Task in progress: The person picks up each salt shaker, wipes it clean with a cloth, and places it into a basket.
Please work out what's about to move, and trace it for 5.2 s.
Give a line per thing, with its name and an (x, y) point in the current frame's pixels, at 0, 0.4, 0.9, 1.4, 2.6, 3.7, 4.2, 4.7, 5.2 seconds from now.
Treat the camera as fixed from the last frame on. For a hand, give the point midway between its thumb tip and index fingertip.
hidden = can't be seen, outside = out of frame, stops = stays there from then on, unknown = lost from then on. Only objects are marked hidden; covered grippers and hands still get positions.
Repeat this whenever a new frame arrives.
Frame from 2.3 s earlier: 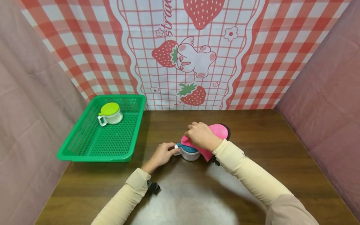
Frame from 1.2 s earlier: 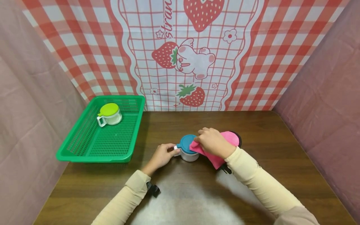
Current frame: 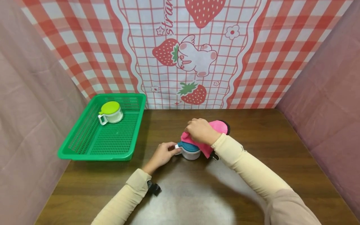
pink cloth with black trim: (207, 138) (214, 140) (216, 140) (207, 139) (221, 154) (226, 159) (226, 162) (227, 164) (228, 164)
right hand: (192, 133) (199, 132) (200, 132) (191, 135) (206, 142) (213, 143) (215, 144) (216, 146) (217, 147)

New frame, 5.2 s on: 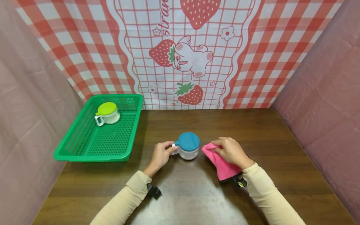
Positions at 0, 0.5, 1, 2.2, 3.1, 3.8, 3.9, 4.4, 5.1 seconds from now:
white shaker with blue lid: (188, 146) (185, 142) (183, 138) (167, 123) (143, 110) (125, 101) (123, 100) (118, 99) (120, 101)
left hand: (181, 145) (177, 142) (175, 138) (157, 124) (134, 112) (116, 104) (115, 103) (111, 103) (114, 103)

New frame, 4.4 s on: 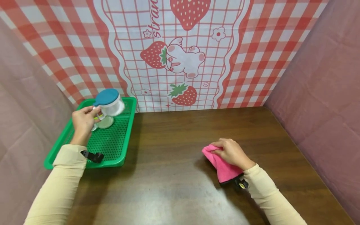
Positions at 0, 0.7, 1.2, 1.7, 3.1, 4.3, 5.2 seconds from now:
white shaker with blue lid: (110, 103) (113, 105) (117, 108) (120, 112) (119, 116) stops
left hand: (103, 107) (106, 106) (113, 110) (116, 114) (116, 119) (115, 124) (112, 108)

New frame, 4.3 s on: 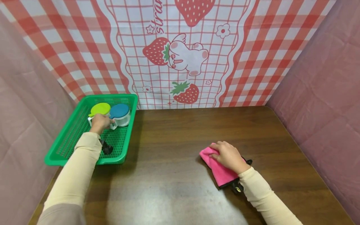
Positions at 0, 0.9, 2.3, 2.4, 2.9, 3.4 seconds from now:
pink cloth with black trim: (222, 167) (221, 165) (222, 163) (222, 162) (224, 157) (225, 155)
left hand: (116, 122) (113, 106) (168, 131) (168, 132) (168, 132) (171, 134)
right hand: (212, 151) (213, 154) (215, 153) (215, 152) (217, 148) (219, 147)

